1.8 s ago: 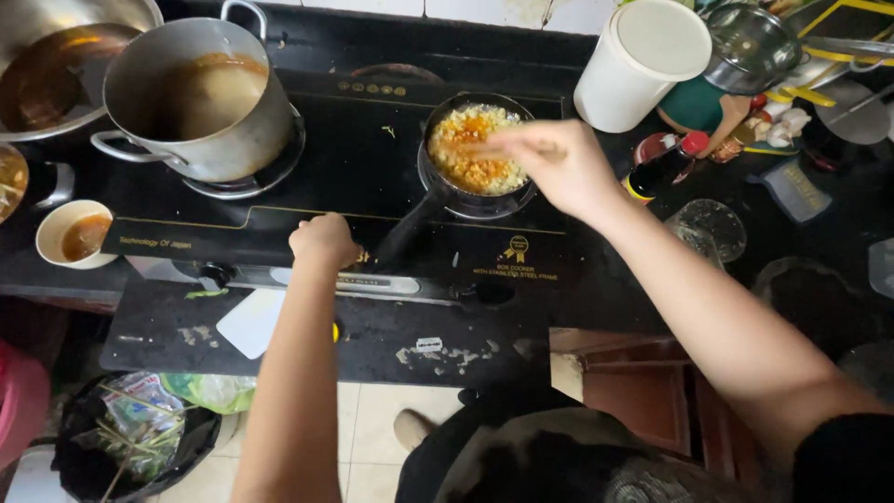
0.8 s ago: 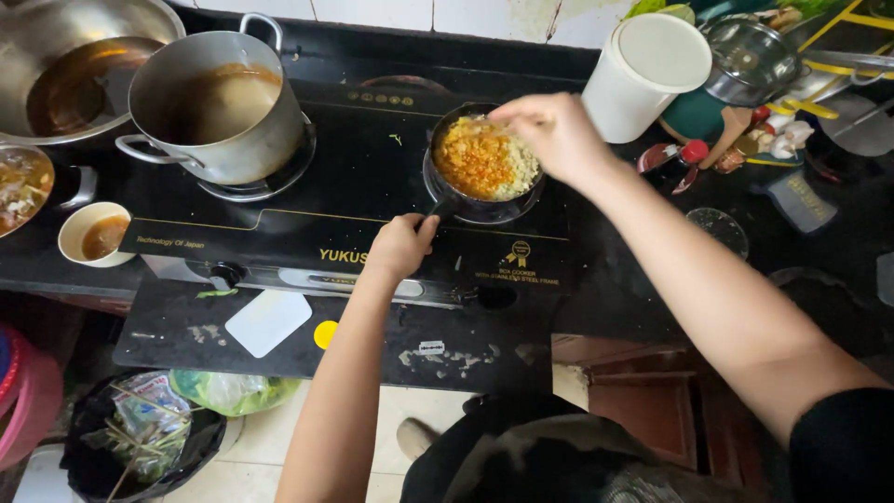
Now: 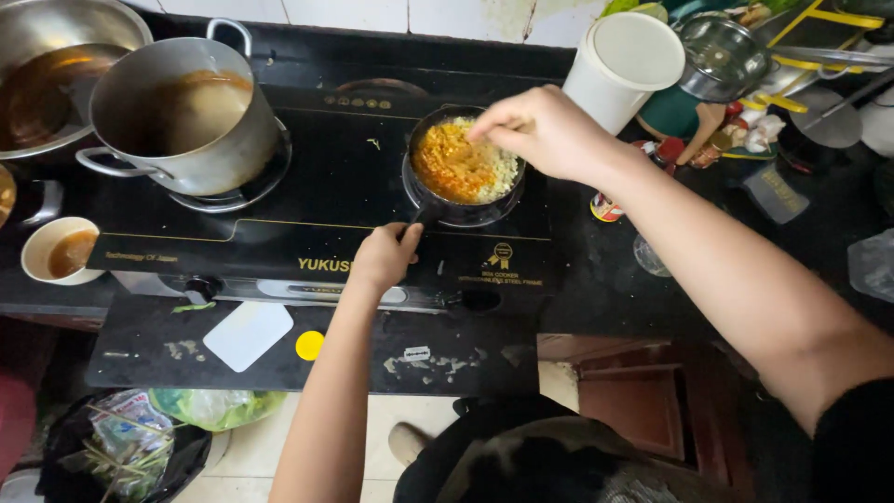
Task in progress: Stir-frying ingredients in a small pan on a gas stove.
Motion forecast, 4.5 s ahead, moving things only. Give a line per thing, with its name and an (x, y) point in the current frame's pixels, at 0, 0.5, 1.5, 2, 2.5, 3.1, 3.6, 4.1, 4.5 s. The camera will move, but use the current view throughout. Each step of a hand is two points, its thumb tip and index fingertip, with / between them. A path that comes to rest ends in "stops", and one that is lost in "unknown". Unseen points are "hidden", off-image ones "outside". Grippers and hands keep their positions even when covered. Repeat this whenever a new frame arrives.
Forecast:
wooden chopsticks: (497, 131) (523, 126) (510, 145) (474, 167) (502, 148) (478, 143) (461, 156) (479, 133) (464, 144)
left hand: (415, 229)/(412, 239) (415, 230)/(413, 245) (424, 232)/(413, 240) (424, 233)/(413, 249) (426, 232)/(415, 252) (426, 235)/(412, 253) (428, 234)/(411, 266) stops
right hand: (489, 134)/(473, 133) (530, 112)/(510, 117) (512, 140)/(487, 143) (481, 167)/(456, 171) (500, 146)/(476, 149) (472, 142)/(445, 145) (457, 156)/(439, 151) (475, 123)/(461, 120) (456, 148)/(441, 136)

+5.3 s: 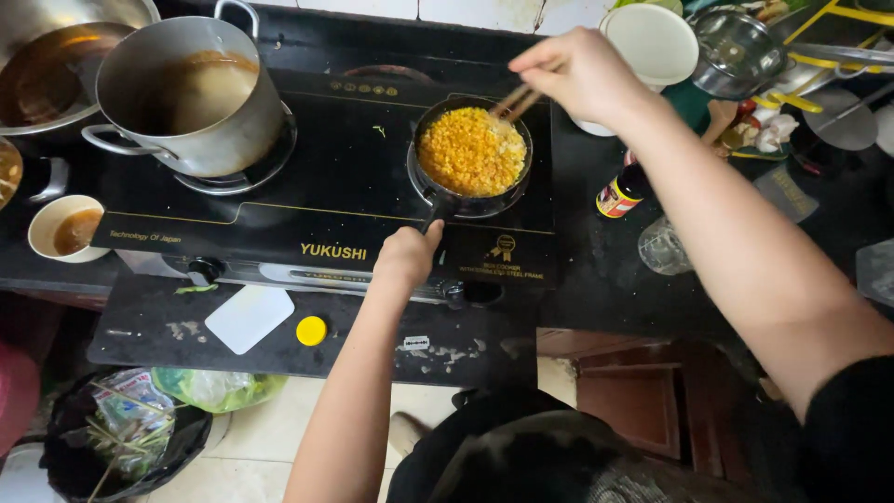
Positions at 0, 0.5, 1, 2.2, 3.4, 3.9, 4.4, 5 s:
wooden chopsticks: (521, 98) (521, 137) (528, 144) (515, 117) (563, 111) (537, 162) (548, 155) (540, 155)
left hand: (438, 226)/(419, 254) (437, 227)/(416, 257) (438, 230)/(419, 259) (440, 229)/(421, 257) (442, 229)/(423, 262) (441, 235)/(432, 240) (399, 294)/(421, 304) (446, 301)/(472, 316)
right hand: (529, 79)/(516, 65) (525, 128)/(509, 117) (527, 133)/(510, 126) (513, 115)/(502, 94) (569, 87)/(547, 84) (535, 162)/(511, 162) (555, 143)/(542, 132) (538, 149)/(536, 136)

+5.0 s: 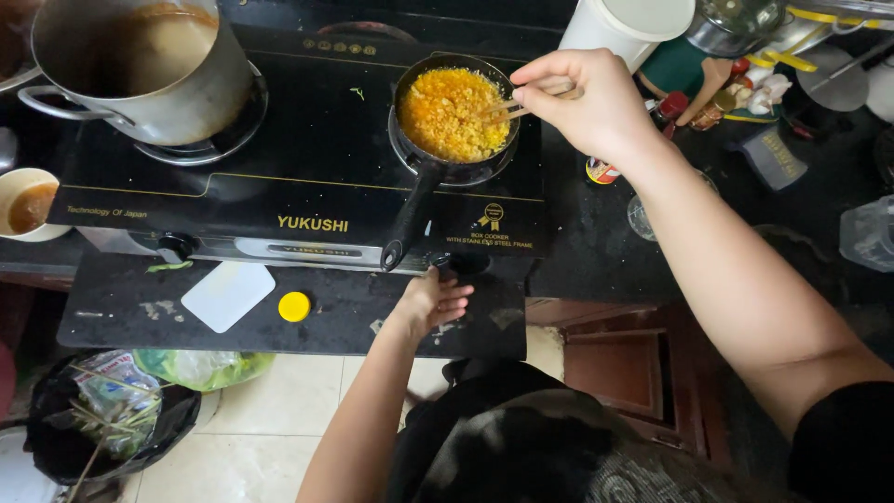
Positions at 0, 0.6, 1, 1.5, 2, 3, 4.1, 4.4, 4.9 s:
wooden chopsticks: (522, 102) (524, 97) (494, 111) (462, 75) (482, 84) (477, 81) (478, 94) (477, 86) (439, 87)
left hand: (430, 266)/(456, 281) (424, 268)/(452, 287) (377, 206)/(391, 247) (416, 189)/(405, 184) (408, 198)/(399, 191) (411, 197)/(385, 198) (411, 202)/(389, 195) (411, 199)/(390, 205) (411, 201)/(393, 205)
right hand: (521, 96)/(518, 82) (530, 82)/(519, 71) (507, 99)/(492, 90) (477, 67)/(459, 50) (486, 63)/(467, 47) (465, 68)/(449, 59) (494, 90)/(463, 87) (484, 77)/(456, 77) (440, 73)/(419, 74)

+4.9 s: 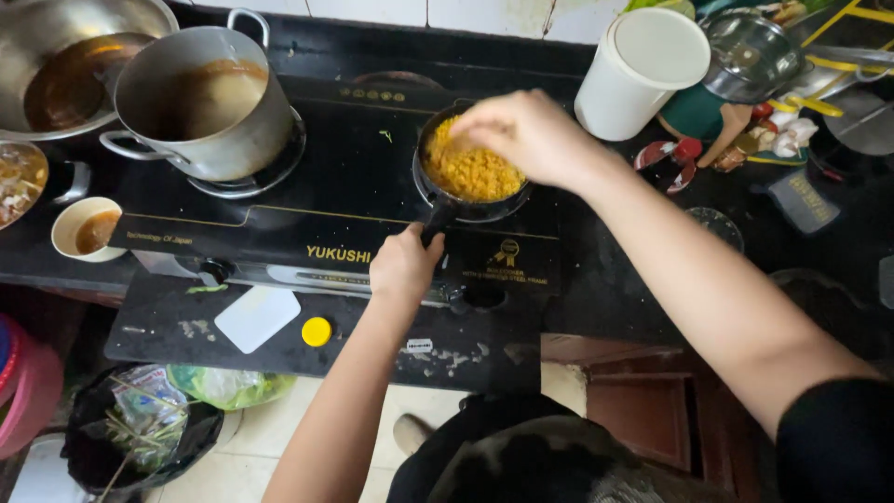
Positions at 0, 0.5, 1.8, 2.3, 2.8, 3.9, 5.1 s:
wooden chopsticks: (467, 141) (488, 141) (504, 168) (487, 179) (488, 169) (457, 140) (483, 91)
right hand: (468, 129)/(449, 130) (496, 130)/(474, 131) (506, 159)/(486, 154) (498, 181)/(477, 178) (488, 161)/(471, 162) (455, 141)/(445, 143) (482, 71)/(460, 64)

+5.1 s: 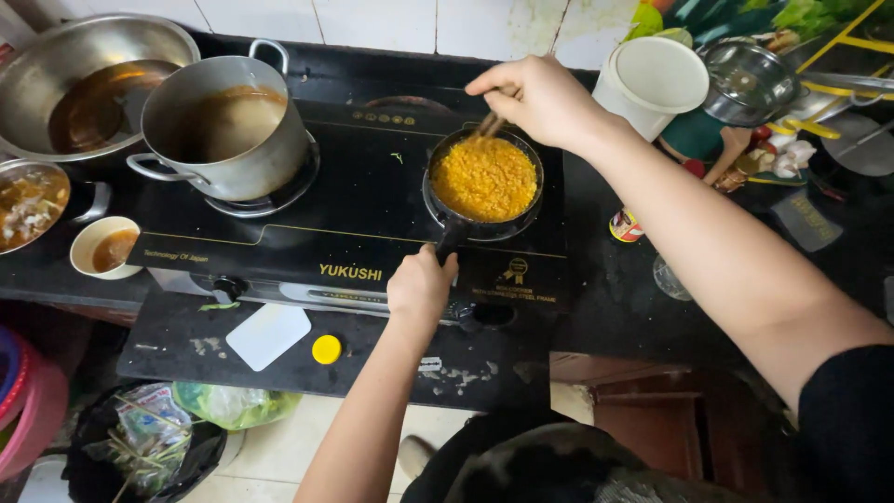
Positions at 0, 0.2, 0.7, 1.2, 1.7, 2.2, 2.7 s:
wooden chopsticks: (496, 116) (528, 115) (555, 135) (565, 141) (559, 160) (547, 179) (500, 185)
right hand: (496, 98)/(475, 92) (528, 92)/(505, 85) (573, 104)/(547, 107) (579, 112)/(553, 113) (572, 130)/(549, 131) (552, 154)/(530, 157) (508, 176)/(481, 179)

